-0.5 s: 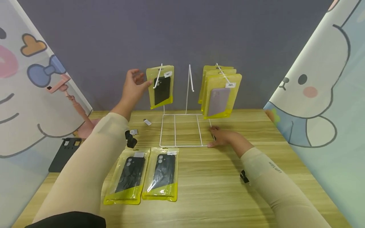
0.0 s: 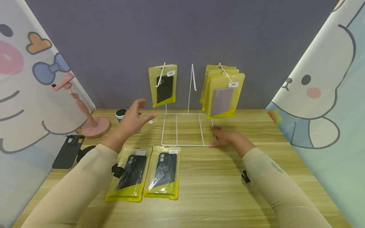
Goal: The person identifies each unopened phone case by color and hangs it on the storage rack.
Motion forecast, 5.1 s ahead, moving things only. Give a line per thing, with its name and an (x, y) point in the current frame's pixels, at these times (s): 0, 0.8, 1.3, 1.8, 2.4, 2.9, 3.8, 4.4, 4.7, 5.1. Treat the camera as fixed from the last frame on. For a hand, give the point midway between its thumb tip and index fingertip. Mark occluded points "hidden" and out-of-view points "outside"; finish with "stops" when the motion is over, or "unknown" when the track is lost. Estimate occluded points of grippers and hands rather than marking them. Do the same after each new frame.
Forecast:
black phone case in yellow pouch with printed label: (164, 172) (167, 174) (168, 167) (166, 140) (162, 114) (163, 106) (166, 93) stops
left hand: (149, 108) (154, 155) (157, 145) (153, 123) (145, 91) (147, 83) (148, 70) (137, 88) (144, 132) (132, 155)

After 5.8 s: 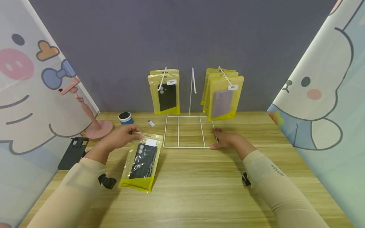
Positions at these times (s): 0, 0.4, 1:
black phone case in yellow pouch with blank label: (143, 162) (155, 135) hidden
left hand: (138, 138) (142, 120) unknown

